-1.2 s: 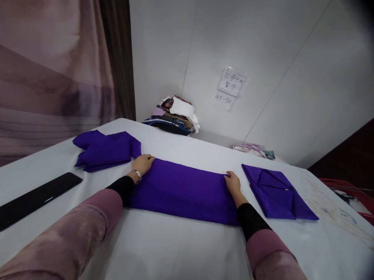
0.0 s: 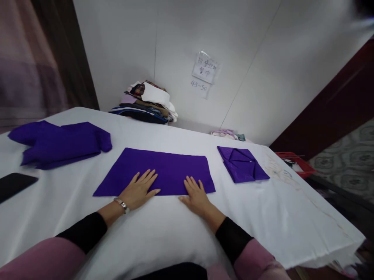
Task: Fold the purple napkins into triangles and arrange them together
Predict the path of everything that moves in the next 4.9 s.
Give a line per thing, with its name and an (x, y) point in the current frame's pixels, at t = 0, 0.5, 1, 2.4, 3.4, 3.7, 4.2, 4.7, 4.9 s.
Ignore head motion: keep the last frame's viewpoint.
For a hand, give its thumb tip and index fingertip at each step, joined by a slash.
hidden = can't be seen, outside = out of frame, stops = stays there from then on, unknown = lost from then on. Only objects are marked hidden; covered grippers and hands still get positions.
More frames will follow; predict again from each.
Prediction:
left hand: (158, 190)/(158, 175) (143, 172)/(141, 162) (118, 171)/(112, 169) (116, 167)/(110, 165) (147, 178)/(145, 168) (157, 190)/(155, 176) (156, 183)/(153, 173) (157, 165)/(154, 157) (157, 165)/(152, 157)
right hand: (180, 199)/(184, 181) (210, 175)/(209, 173) (205, 163)/(206, 164) (206, 169)/(207, 174) (176, 187)/(179, 173) (160, 201)/(165, 180) (198, 187)/(204, 175) (154, 167)/(161, 158) (181, 163)/(186, 157)

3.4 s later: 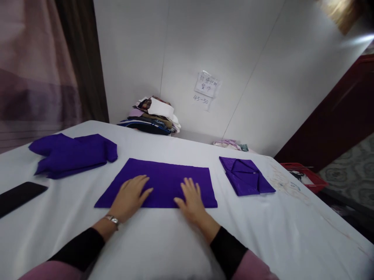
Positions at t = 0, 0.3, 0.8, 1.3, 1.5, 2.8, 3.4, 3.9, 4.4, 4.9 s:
purple cloth napkin: (164, 184) (164, 184) (164, 185) (168, 187) (170, 187) (170, 190) (163, 185) (165, 185) (169, 187) (169, 188)
left hand: (149, 189)/(148, 179) (158, 202)/(157, 188) (157, 195)/(156, 184) (159, 176)/(157, 167) (160, 176)/(156, 168) (153, 170)/(143, 162) (158, 187)/(155, 174) (151, 192)/(149, 179) (120, 195)/(115, 184) (165, 179)/(166, 169)
right hand: (177, 200)/(180, 184) (160, 213)/(167, 192) (199, 200)/(206, 187) (157, 178)/(164, 169) (183, 175)/(188, 168) (193, 174)/(197, 168) (163, 195)/(170, 179) (190, 195)/(196, 183) (203, 201)/(204, 191) (167, 179)/(172, 170)

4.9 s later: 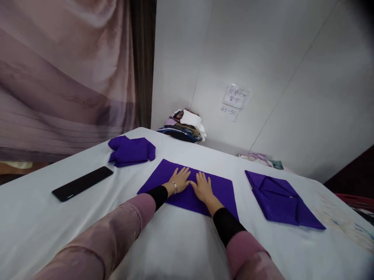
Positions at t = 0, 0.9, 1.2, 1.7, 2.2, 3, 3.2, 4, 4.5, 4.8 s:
purple cloth napkin: (193, 191) (188, 188) (188, 186) (192, 189) (195, 192) (199, 217) (213, 199) (215, 209) (213, 207) (213, 208)
left hand: (190, 181)/(191, 173) (164, 164)/(162, 159) (167, 178)/(167, 170) (143, 184)/(144, 176) (142, 192)/(152, 192) (189, 202)/(193, 198) (185, 169)/(185, 175) (194, 191)/(193, 187) (192, 190)/(192, 187) (191, 190)/(192, 187)
right hand: (192, 182)/(197, 174) (226, 182)/(231, 178) (206, 194)/(210, 183) (235, 218)/(237, 205) (191, 222)/(190, 202) (202, 234)/(194, 233) (235, 201)/(231, 198) (238, 207)/(240, 200) (241, 213)/(247, 202) (241, 214)/(247, 202)

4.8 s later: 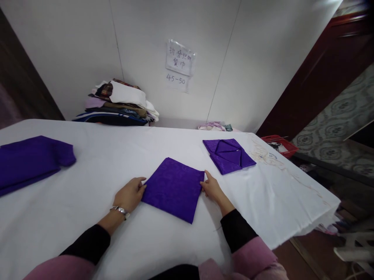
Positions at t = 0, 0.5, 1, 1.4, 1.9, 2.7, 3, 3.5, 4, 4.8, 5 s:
purple cloth napkin: (174, 189) (175, 192) (173, 190) (173, 192) (175, 192) (168, 185) (167, 186) (167, 183) (165, 188) (168, 182) (166, 184)
left hand: (144, 184)/(146, 180) (149, 186)/(150, 181) (174, 212)/(174, 192) (173, 210)/(173, 191) (161, 203)/(155, 187) (140, 193)/(149, 193) (155, 217)/(159, 201) (164, 237)/(159, 202) (164, 240)/(159, 203) (162, 235)/(158, 202) (163, 233)/(158, 201)
right hand: (201, 182)/(205, 170) (200, 180)/(200, 171) (184, 191)/(184, 177) (175, 188)/(174, 172) (164, 177)/(164, 165) (198, 190)/(193, 183) (175, 190)/(171, 180) (119, 213)/(113, 196) (122, 173)/(122, 162) (126, 200)/(122, 184) (127, 185)/(125, 172)

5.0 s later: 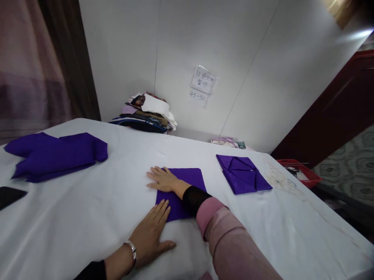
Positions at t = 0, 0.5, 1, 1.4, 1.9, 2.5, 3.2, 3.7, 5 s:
left hand: (174, 244)/(172, 208) (174, 242)/(172, 207) (176, 228)/(176, 206) (182, 209)/(181, 209) (171, 214)/(179, 211) (156, 212)/(160, 213) (175, 218)/(182, 214) (179, 214)/(184, 214) (182, 204)/(185, 206)
right hand: (147, 186)/(147, 174) (168, 219)/(169, 195) (222, 207)/(220, 200) (212, 210)/(208, 207) (214, 208)/(209, 207) (212, 209)/(211, 213) (203, 227)/(200, 227) (207, 181)/(209, 181) (201, 197)/(199, 189)

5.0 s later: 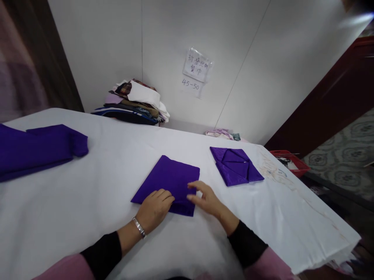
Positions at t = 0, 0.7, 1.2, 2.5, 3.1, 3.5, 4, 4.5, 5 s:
left hand: (170, 200)/(174, 201) (159, 202)/(166, 204) (168, 212)/(175, 210) unknown
right hand: (191, 192)/(189, 183) (191, 211)/(185, 208) (190, 213)/(188, 216) (199, 171)/(199, 172) (197, 170)/(196, 166) (196, 169)/(193, 169) (195, 171)/(193, 167) (194, 173)/(192, 168) (196, 168)/(193, 161)

